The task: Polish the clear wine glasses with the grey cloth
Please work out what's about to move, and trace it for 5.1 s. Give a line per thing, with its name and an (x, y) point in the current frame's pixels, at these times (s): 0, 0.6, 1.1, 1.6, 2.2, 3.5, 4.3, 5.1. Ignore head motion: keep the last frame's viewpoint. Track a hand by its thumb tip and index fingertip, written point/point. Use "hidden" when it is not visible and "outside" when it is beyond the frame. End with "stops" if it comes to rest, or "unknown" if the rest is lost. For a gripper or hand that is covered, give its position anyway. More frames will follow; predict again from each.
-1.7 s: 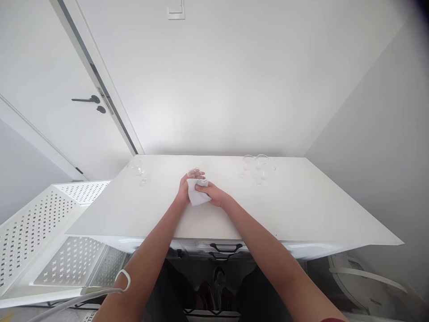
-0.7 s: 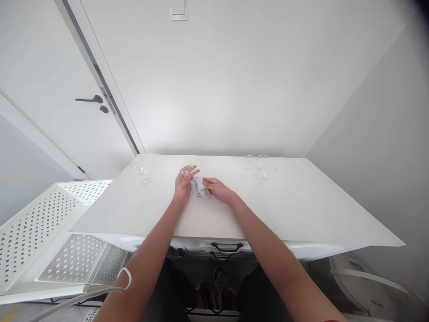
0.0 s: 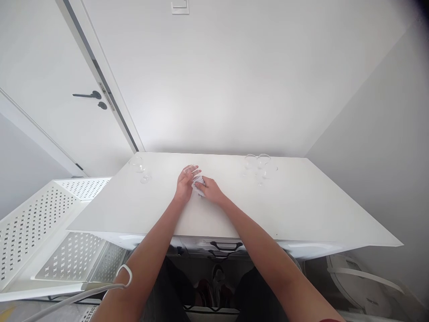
grey cloth: (198, 185) (205, 188) (208, 181) (209, 186) (210, 181) (217, 180) (202, 187) (241, 187)
clear wine glass: (190, 174) (194, 174) (191, 174) (192, 174) (193, 172) (195, 173) (199, 176) (249, 173)
left hand: (190, 170)/(194, 166) (187, 171)/(196, 168) (188, 171)/(190, 166) (193, 174)/(192, 164) (185, 170)/(189, 165) (188, 170)/(191, 163) (202, 177)/(198, 164) (192, 171)/(199, 176)
right hand: (196, 182)/(200, 186) (200, 178)/(199, 186) (212, 169)/(210, 174) (207, 171)/(206, 176) (214, 167)/(209, 174) (215, 171)/(216, 178) (202, 194)/(199, 190) (240, 190)/(241, 184)

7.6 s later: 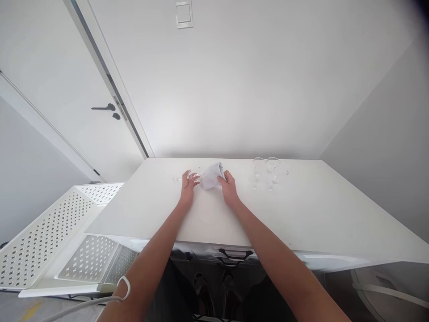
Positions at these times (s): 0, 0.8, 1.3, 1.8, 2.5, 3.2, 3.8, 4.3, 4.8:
grey cloth: (212, 176) (209, 180) (209, 181) (212, 181) (207, 183) (221, 177) (216, 180) (213, 180) (217, 178)
clear wine glass: (198, 179) (201, 180) (203, 180) (203, 181) (202, 181) (216, 179) (210, 179) (212, 181) (217, 180)
right hand: (218, 178)/(223, 180) (215, 184)/(211, 170) (215, 188)/(208, 173) (216, 186)/(210, 173) (206, 189)/(203, 177) (220, 176)/(221, 171) (227, 171)/(224, 176) (222, 172)/(209, 177) (212, 180)/(214, 167)

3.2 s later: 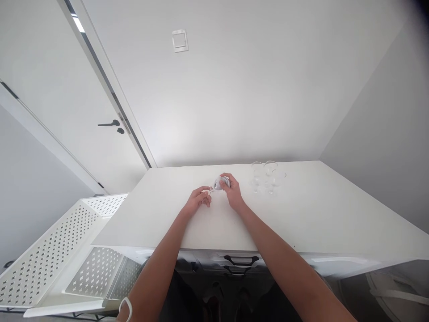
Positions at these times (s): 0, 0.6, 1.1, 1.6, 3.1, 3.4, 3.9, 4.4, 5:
grey cloth: (222, 182) (217, 185) (214, 186) (217, 184) (216, 184) (218, 183) (215, 182) (212, 189) (212, 193)
clear wine glass: (217, 185) (211, 185) (212, 186) (217, 186) (218, 189) (218, 188) (212, 185) (208, 186) (203, 185)
left hand: (208, 191)/(212, 192) (205, 190)/(203, 198) (212, 193)/(209, 202) (217, 197)/(216, 204) (218, 201)/(216, 210) (219, 199)/(216, 207) (214, 194)/(214, 201) (217, 197)/(220, 197) (201, 186)/(204, 179)
right hand: (221, 181)/(221, 176) (227, 177)/(224, 181) (222, 177)/(210, 184) (213, 186)/(214, 173) (209, 192)/(205, 189) (213, 182)/(212, 185) (224, 173)/(208, 178) (208, 191)/(207, 183) (210, 188)/(210, 194)

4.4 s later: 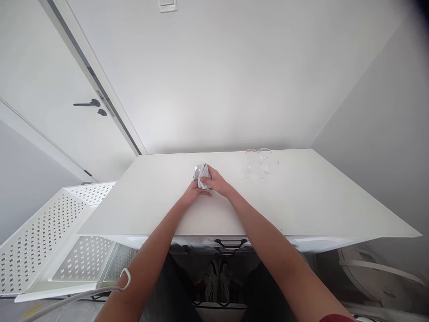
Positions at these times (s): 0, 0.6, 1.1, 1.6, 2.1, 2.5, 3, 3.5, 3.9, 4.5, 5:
clear wine glass: (200, 174) (194, 173) (191, 174) (188, 173) (190, 172) (188, 173) (187, 173) (188, 171) (188, 174) (149, 168) (144, 168)
left hand: (209, 185)/(212, 185) (192, 173)/(195, 166) (190, 173)/(192, 169) (191, 174)/(189, 166) (195, 176)/(185, 166) (189, 172)/(189, 168) (189, 172)/(188, 168) (191, 172)/(188, 168) (190, 172)/(188, 168) (161, 167)/(146, 162) (155, 170)/(141, 162)
right hand: (199, 179)/(199, 171) (201, 176)/(201, 182) (195, 178)/(196, 185) (198, 174)/(199, 180) (207, 166)/(204, 169) (203, 172)/(204, 174) (202, 174)/(204, 176) (204, 175)/(205, 178) (204, 174)/(206, 177) (203, 173)/(208, 179) (196, 182)/(203, 186)

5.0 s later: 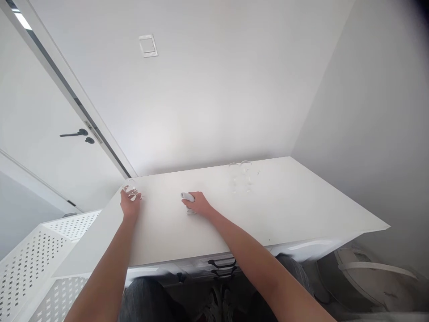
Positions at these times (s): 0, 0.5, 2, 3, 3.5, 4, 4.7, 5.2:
grey cloth: (188, 199) (186, 202) (256, 191) (174, 215) (156, 217) (165, 213) (197, 195) (197, 190)
clear wine glass: (234, 181) (234, 181) (232, 180) (118, 212) (115, 210) stops
clear wine glass: (233, 171) (233, 171) (230, 170) (134, 204) stops
clear wine glass: (245, 168) (245, 168) (245, 167) (165, 190) (147, 191) stops
clear wine glass: (248, 178) (248, 178) (251, 177) (164, 202) (144, 201) stops
left hand: (142, 193)/(128, 186) (164, 201)/(162, 199) (230, 193)/(231, 191) (139, 220)/(131, 216) (135, 218)/(127, 215) (132, 220)/(128, 215) (136, 209)/(138, 207) (137, 206)/(146, 202)
right hand: (183, 201)/(191, 204) (191, 207)/(191, 207) (252, 190)/(244, 187) (171, 218)/(169, 211) (152, 216)/(153, 209) (165, 214)/(167, 206) (201, 184)/(200, 186) (204, 182)/(203, 184)

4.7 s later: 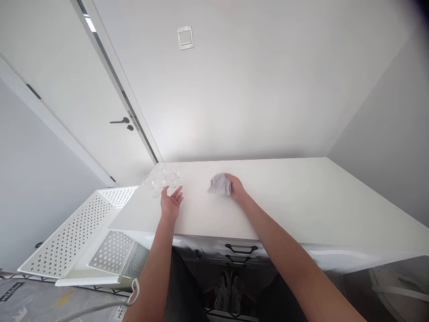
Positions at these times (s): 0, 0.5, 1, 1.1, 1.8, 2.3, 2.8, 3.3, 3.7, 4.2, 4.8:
grey cloth: (220, 184) (220, 180) (229, 175) (227, 173) (221, 180) (241, 172) (228, 182) (224, 181) (227, 179) (228, 184) (233, 179)
clear wine glass: (173, 182) (174, 181) (219, 175) (219, 176) (217, 177) (238, 170) (223, 181) (221, 182) (224, 180) (224, 185) (225, 181)
left hand: (168, 188)/(169, 187) (169, 185)/(176, 184) (216, 174)/(213, 170) (218, 173)/(214, 170) (222, 175)/(221, 172) (226, 178)/(227, 174) (222, 186)/(218, 180) (222, 187)/(218, 186) (223, 187)/(218, 185) (224, 190)/(221, 187) (222, 186)/(217, 184)
right hand: (225, 174)/(224, 176) (228, 173)/(226, 174) (234, 174)/(237, 174) (230, 175)/(233, 176) (223, 186)/(219, 170) (244, 168)/(245, 165) (230, 174)/(229, 170) (228, 175)/(225, 172) (234, 172)/(231, 171) (231, 174)/(227, 172) (237, 170)/(235, 167)

